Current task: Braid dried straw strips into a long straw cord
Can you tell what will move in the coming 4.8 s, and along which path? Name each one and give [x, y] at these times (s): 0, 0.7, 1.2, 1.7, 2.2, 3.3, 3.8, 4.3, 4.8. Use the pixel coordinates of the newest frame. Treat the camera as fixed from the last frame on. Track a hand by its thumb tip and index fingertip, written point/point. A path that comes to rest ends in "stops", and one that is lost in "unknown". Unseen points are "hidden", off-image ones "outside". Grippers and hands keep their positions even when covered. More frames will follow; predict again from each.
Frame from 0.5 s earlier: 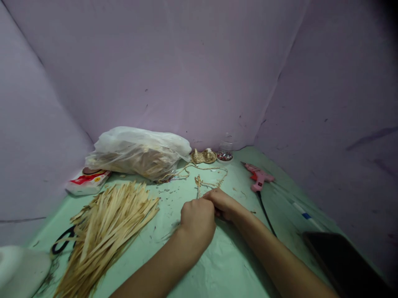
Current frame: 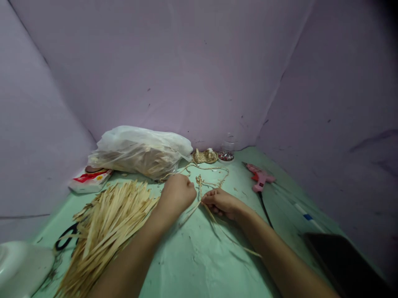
left hand: [194, 187]/[192, 196] [197, 206]/[198, 207] [200, 203]/[198, 201] [198, 205]/[197, 204] [197, 204]/[198, 204] unknown
right hand: [205, 204]/[210, 205] [207, 203]/[207, 207] [202, 212]/[200, 214] [206, 210]/[204, 211] [202, 203]/[201, 204] [205, 204]/[208, 207] [205, 205]/[207, 208] [207, 205]/[205, 205] [202, 215]/[199, 213]

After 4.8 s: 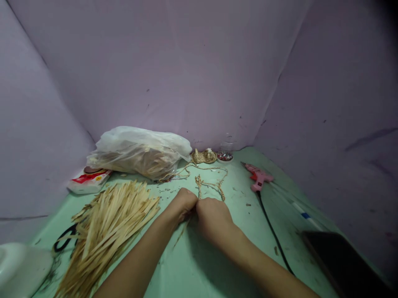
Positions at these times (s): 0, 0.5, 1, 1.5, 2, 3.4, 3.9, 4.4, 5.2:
right hand: [201, 214]/[198, 213] [196, 209]/[202, 214] [200, 204]/[203, 204] [202, 205]/[206, 206] [203, 206]/[206, 207] [203, 218]/[201, 218] [201, 203]/[201, 205] [202, 207]/[204, 207] [201, 207]/[202, 209]

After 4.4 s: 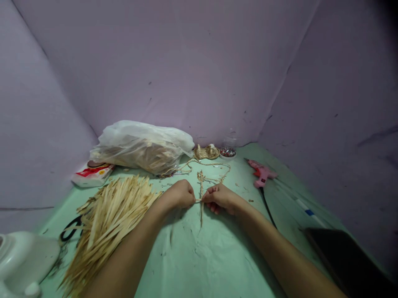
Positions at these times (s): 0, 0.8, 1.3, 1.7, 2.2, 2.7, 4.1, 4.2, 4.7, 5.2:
single dried straw strip: hidden hidden hidden hidden hidden hidden hidden hidden [156, 199] [197, 203]
left hand: [191, 201]/[192, 205] [143, 186]/[144, 189] [139, 193]/[143, 194] [195, 198]/[195, 198] [195, 200]/[193, 204] [212, 220]/[210, 218] [135, 193]/[135, 196] [132, 205]/[135, 208] [150, 210]/[153, 211] [197, 205]/[198, 206]

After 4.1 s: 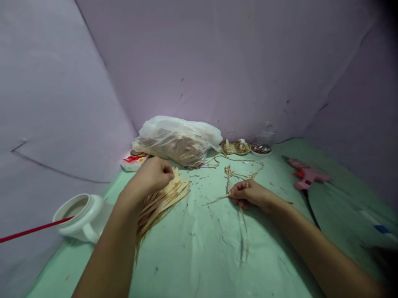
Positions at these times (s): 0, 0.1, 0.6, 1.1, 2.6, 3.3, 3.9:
single dried straw strip: hidden hidden [186, 186] [226, 195] hidden [203, 222] [203, 221]
left hand: [171, 177]/[171, 180] [168, 187]/[170, 190] [181, 195]/[183, 196] [225, 197]/[226, 198] [230, 196]/[231, 198] [227, 195]/[226, 196] [226, 195]/[227, 197]
right hand: [230, 197]/[233, 198] [230, 197]/[234, 199] [231, 198]/[233, 198] [232, 196]/[234, 197] [237, 197]/[238, 197] [239, 192]/[235, 193] [229, 194]/[232, 194]

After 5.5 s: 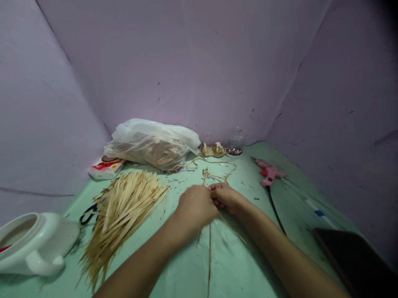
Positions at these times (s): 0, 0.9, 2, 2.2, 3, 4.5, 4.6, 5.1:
single dried straw strip: [210, 247] [212, 242] [206, 242] [206, 242] [202, 243] hidden hidden hidden

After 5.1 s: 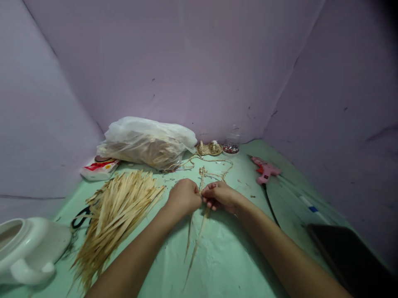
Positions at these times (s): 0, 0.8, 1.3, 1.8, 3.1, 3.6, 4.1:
left hand: [199, 197]/[198, 200] [197, 194]/[201, 193] [203, 200]/[201, 202] [201, 199]/[202, 200] [202, 199]/[202, 199] [197, 200]/[197, 204] [207, 208]/[205, 212]

